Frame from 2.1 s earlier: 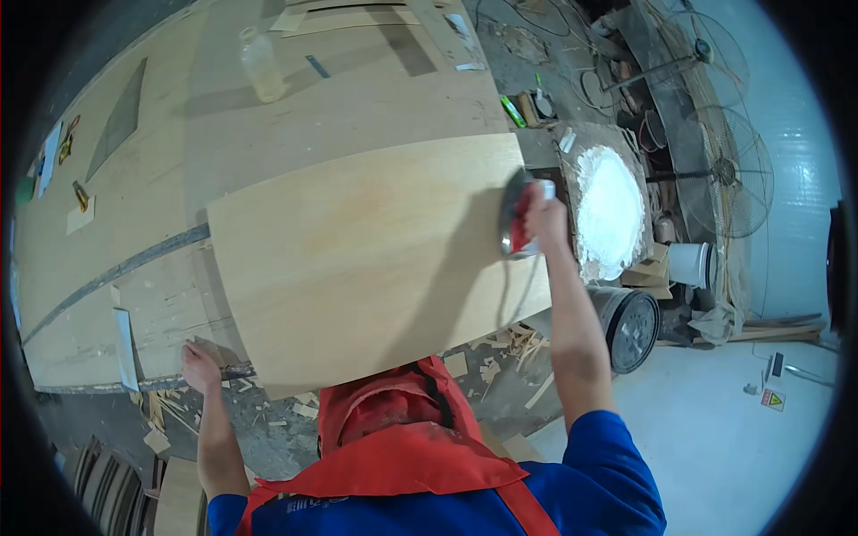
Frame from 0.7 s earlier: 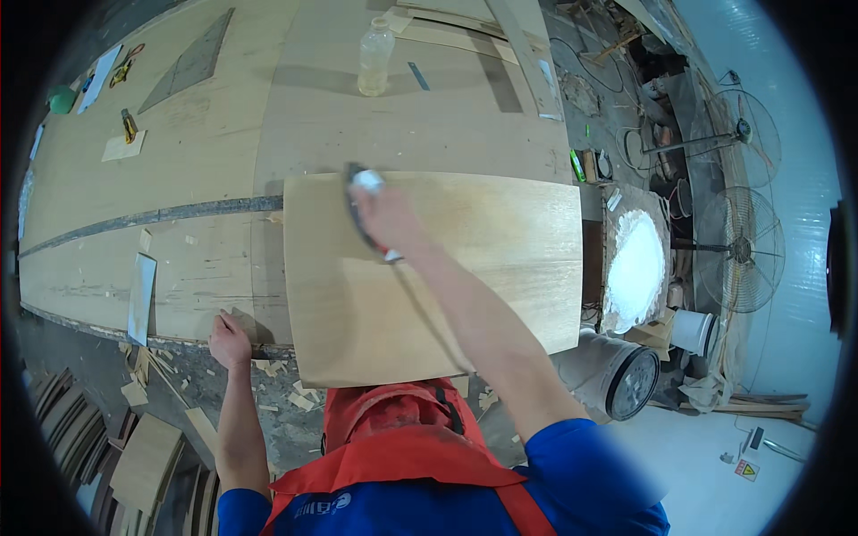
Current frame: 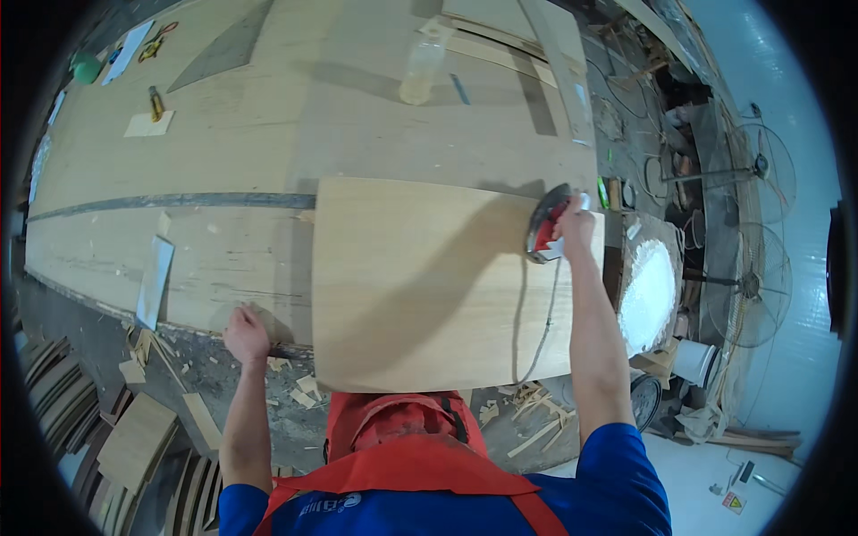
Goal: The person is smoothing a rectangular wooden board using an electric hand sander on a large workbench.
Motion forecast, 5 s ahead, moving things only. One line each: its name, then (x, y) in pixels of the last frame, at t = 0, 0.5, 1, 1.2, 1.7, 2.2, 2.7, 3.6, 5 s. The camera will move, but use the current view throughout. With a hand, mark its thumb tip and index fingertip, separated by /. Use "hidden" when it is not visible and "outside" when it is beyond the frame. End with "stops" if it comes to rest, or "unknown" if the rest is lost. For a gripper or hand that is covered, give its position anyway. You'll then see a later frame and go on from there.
red and white electric iron: (552, 224) (339, 186) (600, 222) (592, 223) (467, 231) (425, 243) (503, 236) (447, 267) (606, 231)
left hand: (248, 304)/(249, 317) (257, 300)/(260, 311) (242, 302)/(240, 312) (242, 306)/(242, 318) (243, 304)/(243, 318) (246, 302)/(246, 315) (248, 301)/(248, 315) (250, 305)/(253, 312) (233, 300)/(230, 304)
right hand: (576, 193)/(560, 216) (314, 150)/(338, 173) (600, 208)/(600, 205) (599, 198)/(589, 220) (476, 208)/(478, 232) (428, 220)/(436, 233) (510, 207)/(501, 240) (457, 245)/(457, 265) (620, 206)/(610, 229)

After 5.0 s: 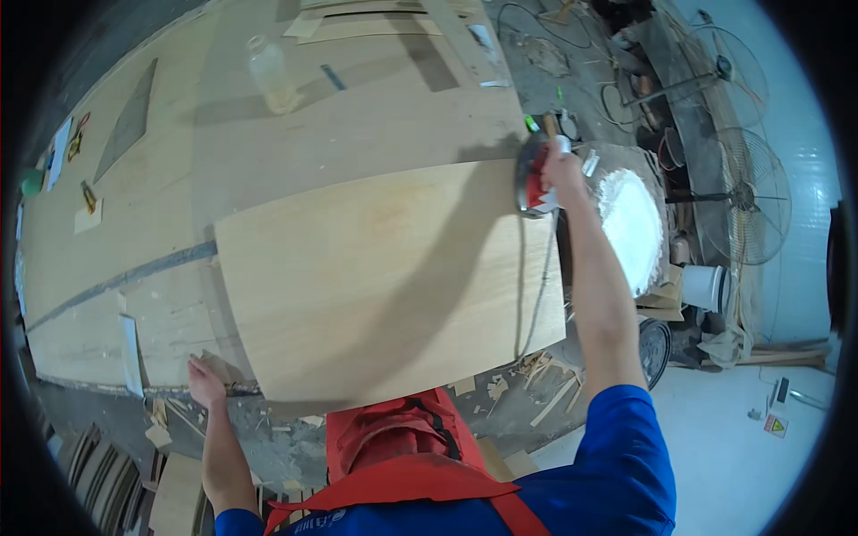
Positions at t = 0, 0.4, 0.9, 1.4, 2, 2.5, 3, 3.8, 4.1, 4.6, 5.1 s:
red and white electric iron: (539, 174) (566, 263) (453, 378) (388, 376) (342, 372) (386, 368) (232, 353) (282, 326) (464, 273) (586, 294) (567, 285)
left hand: (193, 358)/(195, 361) (195, 353)/(200, 357) (195, 348)/(200, 350) (180, 350)/(186, 358) (178, 350)/(185, 358) (183, 352)/(189, 360) (183, 352)/(190, 361) (180, 350)/(186, 353) (195, 356)/(198, 361) (222, 371)/(233, 384) (216, 369)/(237, 382)
right hand: (546, 141)/(544, 171) (590, 229)/(578, 250) (468, 346)/(467, 366) (412, 346)/(423, 352) (356, 342)/(382, 346) (420, 324)/(422, 349) (227, 324)/(259, 323) (276, 296)/(308, 300) (472, 227)/(475, 258) (588, 263)/(581, 291) (561, 291)/(566, 294)

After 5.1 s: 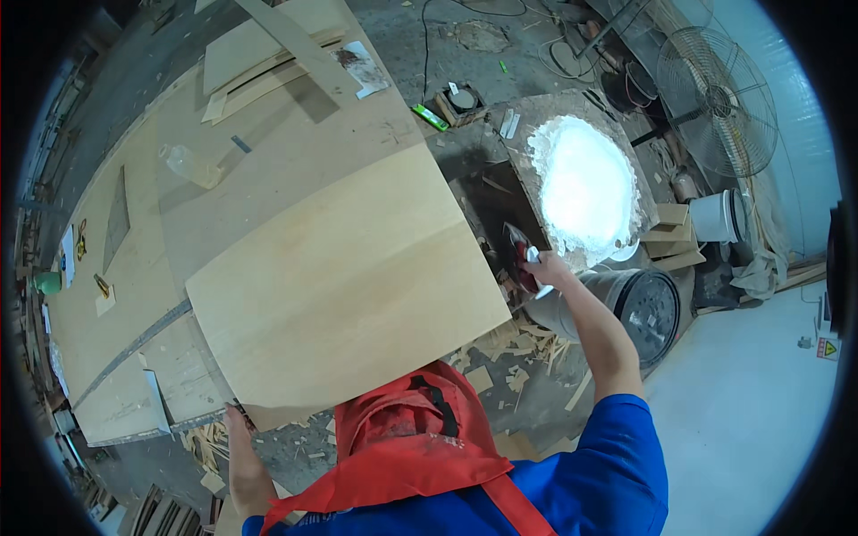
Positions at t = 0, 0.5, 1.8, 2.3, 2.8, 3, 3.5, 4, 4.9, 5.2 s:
red and white electric iron: (523, 261) (520, 217) hidden hidden hidden hidden (502, 252) stops
small thin metal blade: (241, 145) (241, 145) (241, 145) (257, 128) (274, 126) (320, 187) (286, 306) (385, 262) (494, 205) (449, 217)
left hand: (225, 397)/(244, 406) (225, 405)/(241, 412) (223, 385)/(233, 394) (225, 382)/(234, 392) (223, 383)/(233, 394) (224, 376)/(234, 386) (224, 377)/(233, 385) (221, 381)/(229, 390) stops
right hand: (528, 268)/(538, 271) (511, 233)/(513, 228) (297, 170)/(308, 172) (274, 126)/(274, 117) (289, 131)/(300, 129) (342, 178)/(353, 185) (304, 310)/(314, 305) (409, 261)/(421, 259) (497, 213)/(504, 218) (449, 233)/(458, 237)

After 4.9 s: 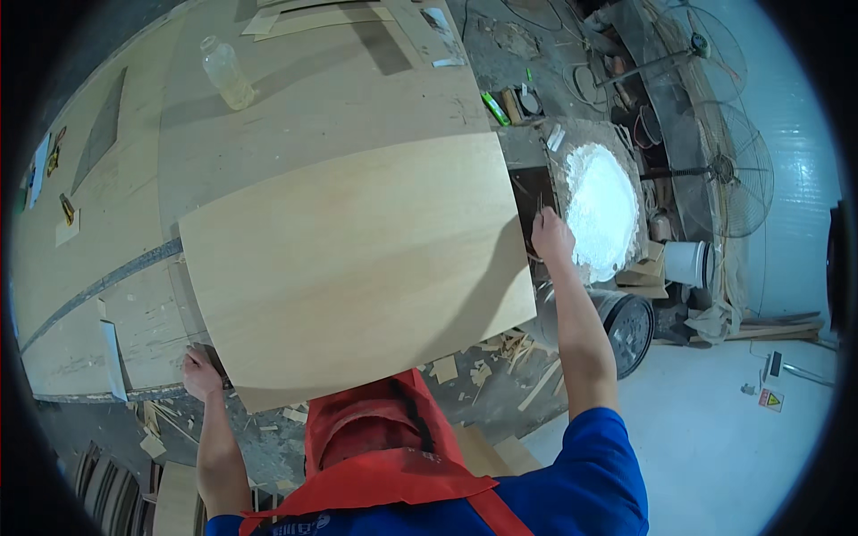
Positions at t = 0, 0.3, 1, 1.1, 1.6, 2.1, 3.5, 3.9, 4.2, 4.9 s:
small thin metal blade: (540, 206) (503, 207) (313, 263) (376, 241) (277, 267) (213, 304) (351, 244) (460, 210) (435, 171) (367, 74)
left hand: (189, 344)/(197, 355) (190, 348)/(196, 358) (196, 345)/(204, 356) (188, 347)/(197, 359) (174, 350)/(181, 362) (175, 351)/(181, 365) (171, 351)/(182, 357) (211, 401)/(226, 406) (225, 407)/(239, 414) (220, 377)/(227, 383)
right hand: (535, 213)/(538, 219) (490, 221)/(495, 227) (325, 281)/(336, 279) (350, 261)/(361, 259) (272, 292)/(283, 290) (221, 324)/(232, 322) (365, 259)/(376, 256) (464, 231)/(469, 231) (524, 215)/(527, 220) (507, 211)/(516, 209)

